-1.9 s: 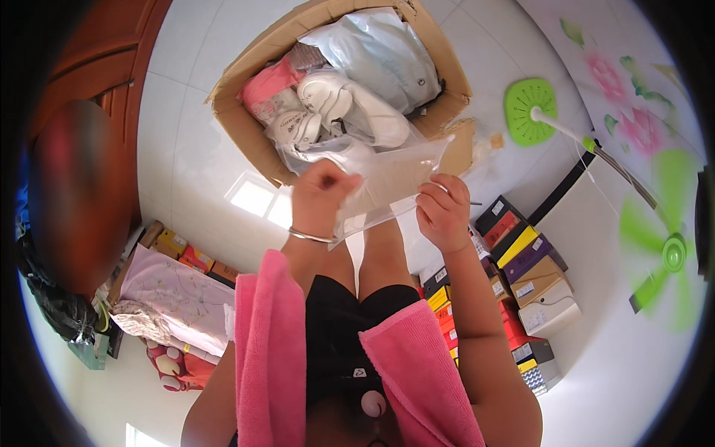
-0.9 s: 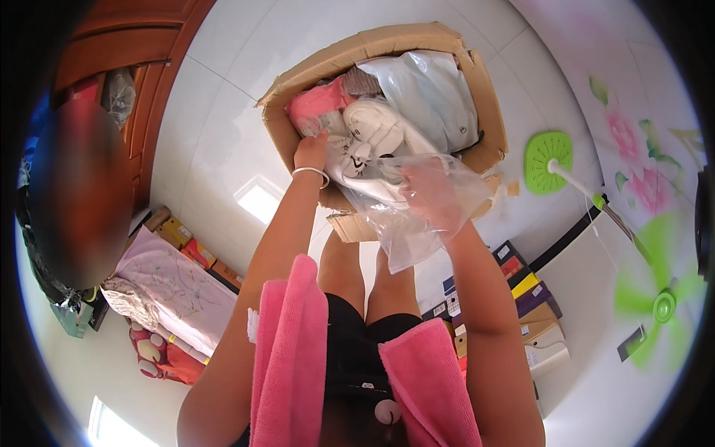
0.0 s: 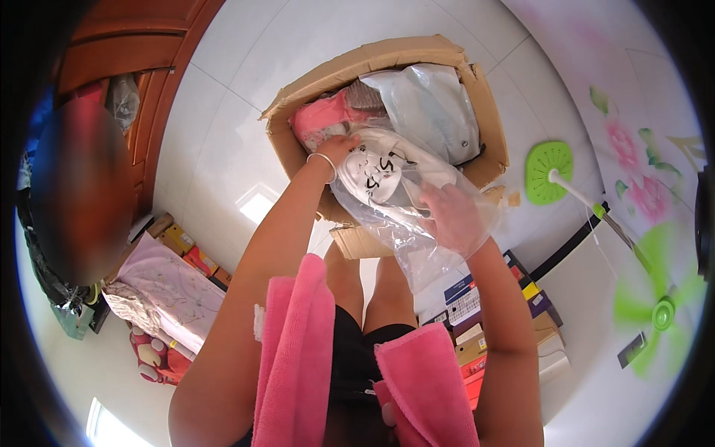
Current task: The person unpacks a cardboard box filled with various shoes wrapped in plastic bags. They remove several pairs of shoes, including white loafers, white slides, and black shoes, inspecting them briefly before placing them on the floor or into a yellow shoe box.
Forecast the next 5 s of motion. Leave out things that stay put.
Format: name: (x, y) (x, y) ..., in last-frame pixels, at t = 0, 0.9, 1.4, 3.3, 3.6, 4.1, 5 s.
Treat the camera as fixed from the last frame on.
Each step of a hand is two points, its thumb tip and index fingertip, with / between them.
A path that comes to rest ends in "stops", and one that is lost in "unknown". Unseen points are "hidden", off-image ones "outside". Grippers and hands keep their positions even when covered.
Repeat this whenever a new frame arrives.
clear plastic bag with black writing: (400, 201) (391, 207) (350, 140) (382, 159) stops
white loafer: (380, 184) (406, 256) (512, 286) (407, 203) (404, 200) (413, 203) (450, 254)
white loafer: (419, 165) (445, 211) (488, 261) hidden hidden hidden hidden
left hand: (357, 139)/(355, 142) (342, 148)/(336, 152) (284, 105)/(273, 103) (382, 257)/(379, 247) (370, 268)/(375, 264) (376, 269)/(377, 267) (400, 318)/(408, 317)
right hand: (427, 219)/(426, 198) (471, 286)/(464, 265) (517, 316)/(513, 306) (430, 243)/(425, 237) (400, 232)/(409, 216) (415, 230)/(414, 212) (444, 256)/(442, 243)

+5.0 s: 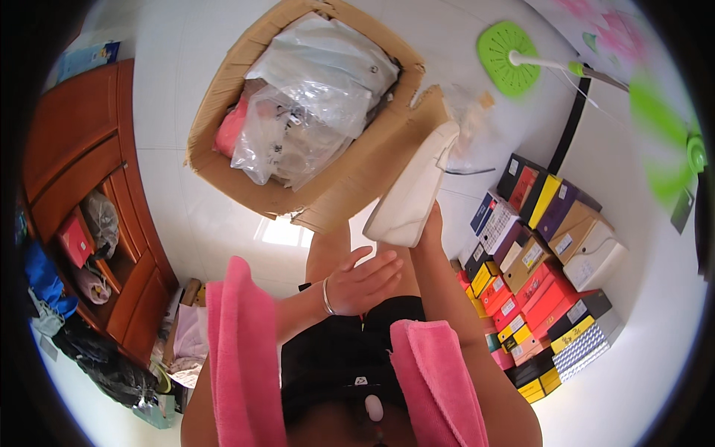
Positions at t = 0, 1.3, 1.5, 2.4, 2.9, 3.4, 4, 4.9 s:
white loafer: (413, 188) (486, 211) (471, 209) (408, 161) (404, 157) stops
white loafer: hidden (403, 104) (403, 104) (403, 104) (410, 115) (450, 177) (447, 183) (454, 183)
left hand: (386, 281)/(393, 276) (429, 205)/(439, 192) (421, 196)/(421, 194) (364, 159)/(360, 155) (384, 126)/(379, 122) (395, 189)/(401, 175) (415, 157)/(416, 158) (410, 162)/(429, 171)
right hand: (416, 192)/(409, 180) (445, 224)/(445, 224) (436, 221)/(436, 220) (394, 230)/(392, 223) (418, 215)/(417, 210) (426, 194)/(428, 187) (425, 192)/(416, 187) (432, 200)/(426, 192)

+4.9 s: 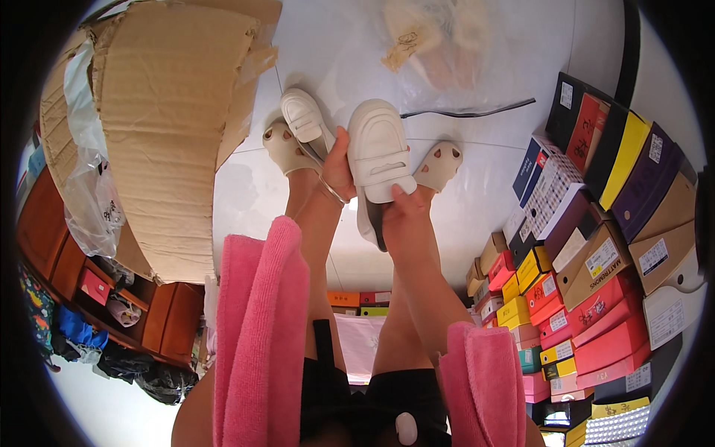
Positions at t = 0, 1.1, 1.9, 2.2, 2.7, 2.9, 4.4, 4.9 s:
white loafer: (307, 123) (307, 123) (307, 123) (307, 123) (307, 123) (307, 123) (331, 130) (455, 79)
white loafer: (380, 168) (385, 178) (370, 183) (388, 186) (381, 182) (382, 168) (371, 116) (505, 85)
left hand: (338, 124)/(392, 126) (356, 119)/(391, 134) (358, 138)/(375, 156) (344, 148)/(357, 147) (329, 173)/(342, 165) (344, 196)/(332, 186) (330, 203)/(329, 186) (341, 200)/(339, 185)
right hand: (398, 185)/(392, 167) (410, 164)/(392, 166) (371, 212)/(369, 199) (409, 204)/(403, 180) (404, 199)/(395, 181) (392, 190)/(389, 174) (360, 164)/(364, 163) (466, 124)/(469, 120)

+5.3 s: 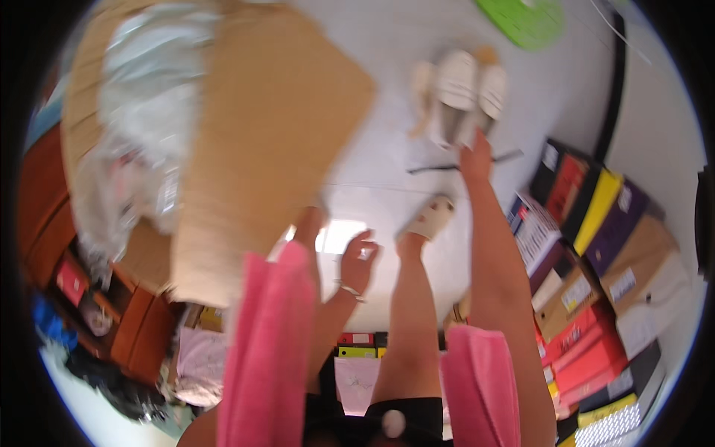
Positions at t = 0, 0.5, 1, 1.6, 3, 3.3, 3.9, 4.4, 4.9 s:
clear plastic bag with black writing: (125, 196) (125, 196) (152, 191) (144, 217) hidden hidden hidden hidden hidden
white loafer: (452, 97) (420, 76) stops
white loafer: (488, 101) (471, 82) stops
blue flat shoes in a plastic package: (156, 78) (156, 78) (156, 78) (156, 78) (138, 177) (132, 205) (113, 213) (112, 203) (123, 226)
left hand: (377, 248)/(370, 233) (323, 350)/(310, 319) (133, 223)/(127, 210) (146, 245)/(139, 207) (131, 186)/(143, 179) (131, 227)/(132, 200) (119, 253)/(120, 211) (125, 263)/(122, 214) (142, 280)/(136, 236)
right hand: (462, 144)/(478, 126) (433, 160)/(441, 126) (187, 146)/(193, 124) (182, 254)/(191, 241) (140, 267)/(119, 229) (141, 237)/(113, 201) (132, 207)/(150, 171) (124, 191)/(129, 119) (156, 232)/(159, 158)

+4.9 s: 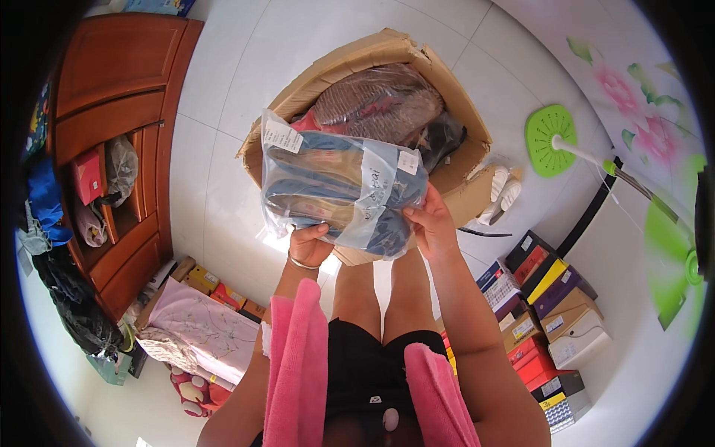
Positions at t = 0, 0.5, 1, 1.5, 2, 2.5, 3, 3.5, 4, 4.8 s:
blue flat shoes in a plastic package: (344, 188) (335, 206) (335, 218) (333, 222) (326, 227) (322, 239) (323, 239) (330, 224) (320, 212) (350, 168)
pink plastic bag of shoes: (378, 104) (378, 104) (378, 104) (373, 105) (327, 147) (326, 170) (329, 166) (398, 116) (406, 118) (410, 111)
left hand: (324, 228)/(325, 195) (320, 238)/(321, 211) (318, 254)/(320, 228) (316, 258)/(320, 232) (316, 259)/(317, 232) (316, 264)/(319, 243) (316, 262)/(318, 238) (316, 261)/(316, 232) (308, 258)/(312, 223) (323, 209)/(337, 167)
right hand: (406, 212)/(411, 175) (440, 174)/(444, 159) (443, 156)/(446, 148) (425, 94)/(431, 96) (364, 193)/(360, 165) (356, 221)/(342, 209) (368, 212)/(362, 202) (449, 167)/(433, 157) (444, 167)/(442, 165) (451, 161)/(450, 148)

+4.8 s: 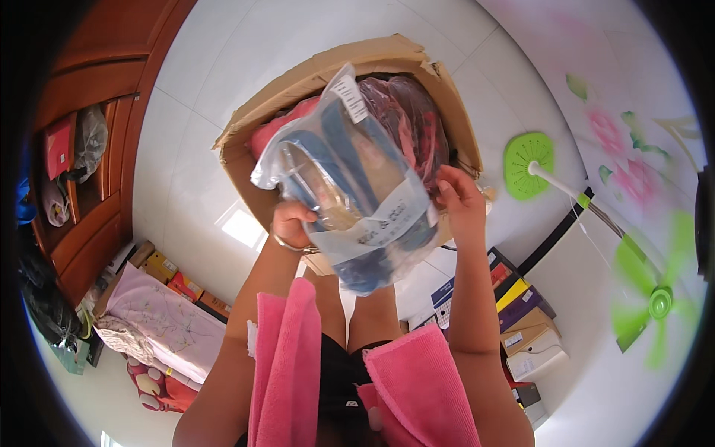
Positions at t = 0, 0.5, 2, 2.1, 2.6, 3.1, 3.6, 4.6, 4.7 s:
blue flat shoes in a plastic package: (346, 184) (326, 188) (329, 165) stops
pink plastic bag of shoes: (408, 125) (399, 123) (400, 127) (408, 129) (416, 134) (415, 146) (420, 144) (385, 135) (383, 135)
left hand: (305, 219)/(325, 175) (299, 212)/(302, 189) (419, 174)/(420, 175) (405, 167)/(405, 169) (393, 160)/(406, 139) (356, 200)/(356, 191) (383, 167)/(397, 149) (354, 179)/(366, 143) (349, 184)/(360, 146)
right hand: (441, 183)/(442, 169) (415, 177)/(412, 174) (499, 176)/(500, 169) (480, 180)/(482, 168) (457, 181)/(459, 174) (478, 205)/(481, 191) (516, 207)/(513, 198) (413, 174)/(414, 152) (411, 167)/(412, 147)

